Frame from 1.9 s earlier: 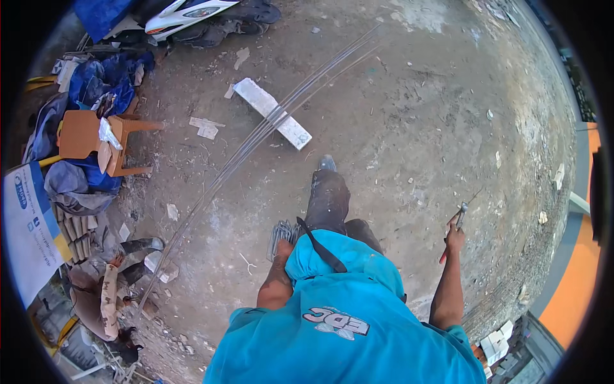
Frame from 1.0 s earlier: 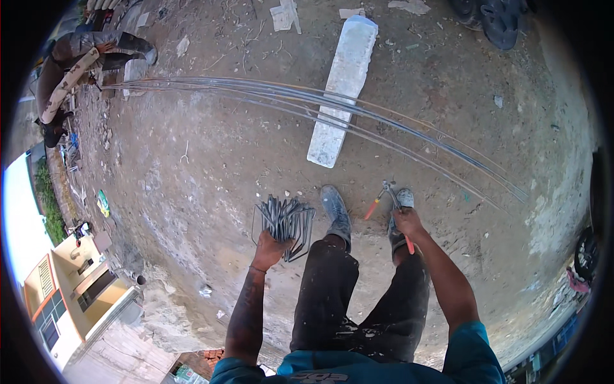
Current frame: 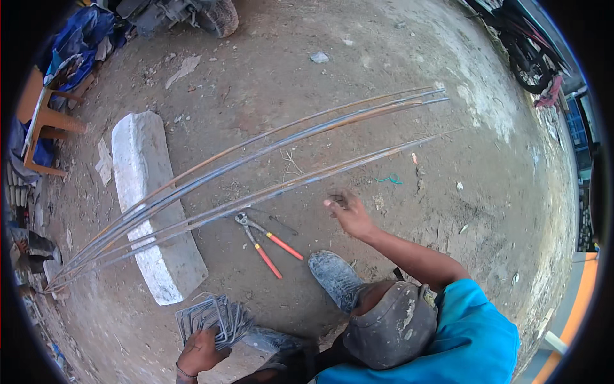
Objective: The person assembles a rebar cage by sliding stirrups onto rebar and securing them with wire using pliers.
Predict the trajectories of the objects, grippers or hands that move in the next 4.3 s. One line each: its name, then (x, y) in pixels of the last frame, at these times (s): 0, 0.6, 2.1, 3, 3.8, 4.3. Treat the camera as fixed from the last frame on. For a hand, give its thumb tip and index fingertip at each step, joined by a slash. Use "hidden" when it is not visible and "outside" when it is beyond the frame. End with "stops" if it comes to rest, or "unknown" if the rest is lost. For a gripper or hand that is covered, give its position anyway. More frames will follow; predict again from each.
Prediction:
bundle of rectangular steel stirrups: (215, 322) (217, 335) (214, 341) (215, 328) (217, 323) (218, 315)
grey rebar rod: (216, 217) (189, 213) (190, 216) (200, 231) (197, 237) (197, 237)
grey-brown rebar rod: (214, 210) (214, 210) (214, 210) (214, 210) (194, 222) (193, 216)
left hand: (227, 352)/(218, 333) (236, 357)/(228, 336) (230, 364)/(224, 346) (230, 357)/(220, 338) (231, 351)/(222, 329) (233, 342)/(225, 323)
right hand: (331, 201)/(334, 193) (414, 131)/(409, 139) (431, 127)/(426, 134) (297, 192)/(295, 199) (388, 149)/(382, 154) (335, 163)/(333, 172)

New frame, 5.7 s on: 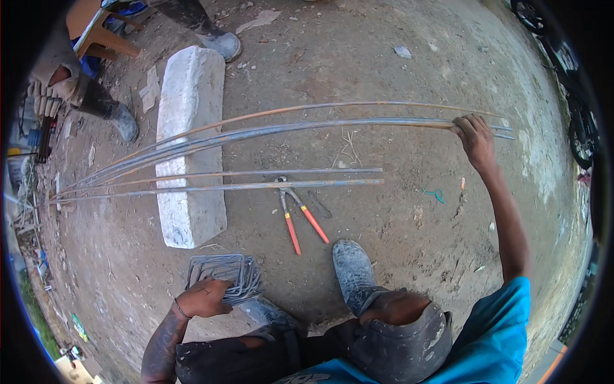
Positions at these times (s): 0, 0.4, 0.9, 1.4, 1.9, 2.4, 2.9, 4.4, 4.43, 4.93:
bundle of rectangular steel stirrups: (224, 278) (225, 288) (224, 279) (221, 273) (228, 270) (222, 286) (218, 275) (156, 222) (154, 223) (156, 229)
rust-streaked rebar rod: (233, 139) (211, 152) (229, 156) (230, 158) (236, 155) (227, 160) stops
blue-grey rebar rod: hidden hidden (232, 138) (232, 138) (232, 138) (224, 141) (219, 143) (226, 140) (225, 140) (219, 145)
left hand: (231, 309)/(228, 285) (233, 321)/(231, 297) (228, 312)/(227, 288) (225, 306)/(224, 283) (230, 304)/(228, 284) (229, 317)/(227, 293) (223, 309)/(219, 286) (163, 220)/(156, 228) (165, 216)/(161, 225) (168, 218)/(163, 226)
right hand: (454, 131)/(459, 123) (414, 139)/(420, 134) (320, 154)/(328, 144) (305, 154)/(316, 146) (327, 155)/(334, 144) (417, 130)/(436, 129) (404, 124)/(424, 122) (407, 118)/(420, 122) (417, 117)/(432, 124) (358, 123)/(383, 127)

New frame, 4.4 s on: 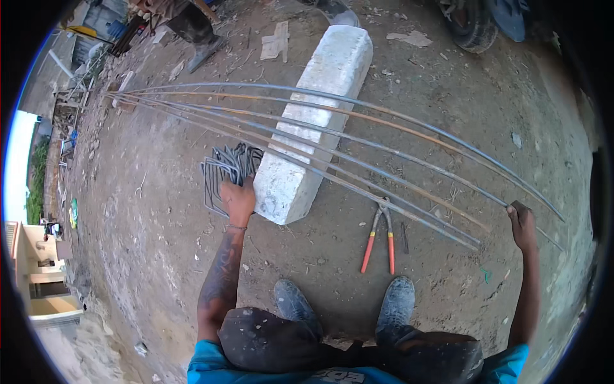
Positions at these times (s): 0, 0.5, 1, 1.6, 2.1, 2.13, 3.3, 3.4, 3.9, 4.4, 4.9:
blue-grey rebar rod: (343, 135) (335, 138) (341, 143) (359, 149) (346, 137) (340, 136) (349, 140) stops
blue steel rebar rod: (358, 102) (358, 102) (358, 102) (358, 102) (358, 102) (358, 102) (383, 118) (390, 121) (358, 118) (366, 117) (406, 128)
left hand: (249, 175)/(237, 181) (250, 179)/(237, 182) (246, 177)/(232, 182) (237, 178)/(225, 182) (250, 175)/(238, 187) (252, 175)/(241, 187) (237, 175)/(234, 182) (235, 173)/(232, 178) (249, 179)/(237, 186) (248, 178)/(236, 189) (254, 175)/(243, 183)
right hand: (509, 206)/(515, 215) (474, 190)/(487, 202) (435, 177)/(450, 188) (447, 176)/(452, 190) (449, 187)/(463, 181) (451, 188)/(464, 180) (487, 181)/(489, 178) (487, 178)/(489, 177) (408, 147)/(416, 145) (435, 157)/(442, 156) (470, 156)/(474, 150)

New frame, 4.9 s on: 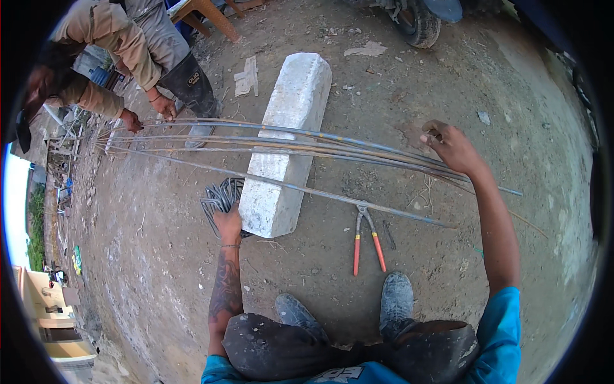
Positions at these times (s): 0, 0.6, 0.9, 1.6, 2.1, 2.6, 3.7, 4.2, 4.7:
bundle of rectangular steel stirrups: (224, 202) (212, 205) (210, 206) (211, 206) (206, 206) (212, 204) (211, 209) stops
left hand: (237, 201)/(228, 211) (222, 205)/(217, 212) (221, 206)/(215, 214) (224, 205)/(218, 214) (214, 205)/(211, 210) (224, 204)/(223, 211) stops
right hand: (423, 138)/(428, 132) (497, 191)/(501, 186) (497, 187)/(501, 185) (480, 212)/(493, 191) (433, 189)/(436, 171) (540, 220)/(542, 220) (500, 217)/(497, 214) (473, 169)/(467, 174) (441, 166)/(440, 175)

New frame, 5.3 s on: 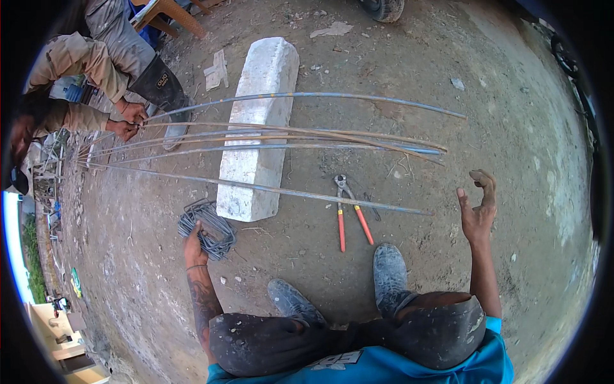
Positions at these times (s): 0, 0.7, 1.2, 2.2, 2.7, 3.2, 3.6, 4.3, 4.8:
bundle of rectangular steel stirrups: (207, 229) (249, 249) (320, 216) (463, 215) (442, 221) (420, 232) (415, 234) (417, 233) (415, 227)
grey rebar rod: (288, 192) (300, 159) (352, 154) stops
left hand: (200, 222)/(201, 222) (242, 249)/(241, 245) (327, 202)/(330, 205) (479, 221)/(463, 228) (452, 212)/(448, 220) (429, 225)/(428, 230) (417, 229)/(412, 226) (417, 228)/(414, 233) (420, 221)/(407, 234)
right hand: (458, 189)/(471, 175) (424, 175)/(427, 169) (408, 218)/(419, 192) (457, 241)/(454, 229) (446, 239)/(456, 215) (427, 236)/(421, 234) (417, 238)/(417, 239) (411, 241)/(415, 240) (412, 235)/(416, 235)

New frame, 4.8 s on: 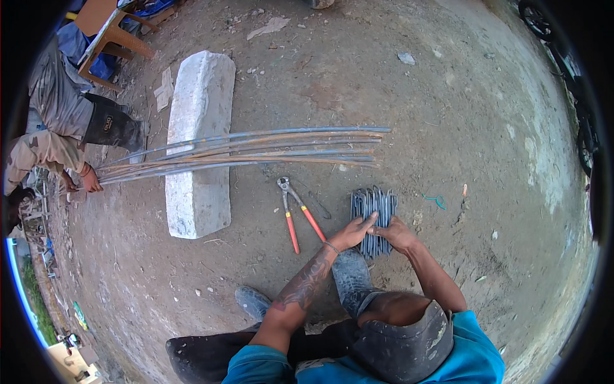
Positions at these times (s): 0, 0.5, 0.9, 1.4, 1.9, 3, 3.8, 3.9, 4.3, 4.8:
bundle of rectangular steel stirrups: (372, 219) (371, 219) (409, 189) (373, 152) (346, 152) (257, 151) (259, 151) (255, 149) (254, 151) (258, 153)
grey rebar rod: (240, 163) (240, 163) (240, 163) (219, 167) (212, 160) stops
left hand: (376, 213)/(369, 226) (375, 210)/(366, 227) (383, 196)/(381, 201) (265, 170)/(283, 157) (301, 173)/(309, 173) (236, 140)/(252, 142) (270, 146)/(265, 134) stops
right hand: (368, 229)/(376, 226) (367, 229)/(376, 225) (413, 188)/(410, 183) (377, 147)/(376, 145) (347, 136)/(342, 138) (251, 143)/(249, 150) (256, 134)/(254, 138) (252, 134)/(252, 138) (248, 131)/(245, 140) (250, 123)/(244, 138)

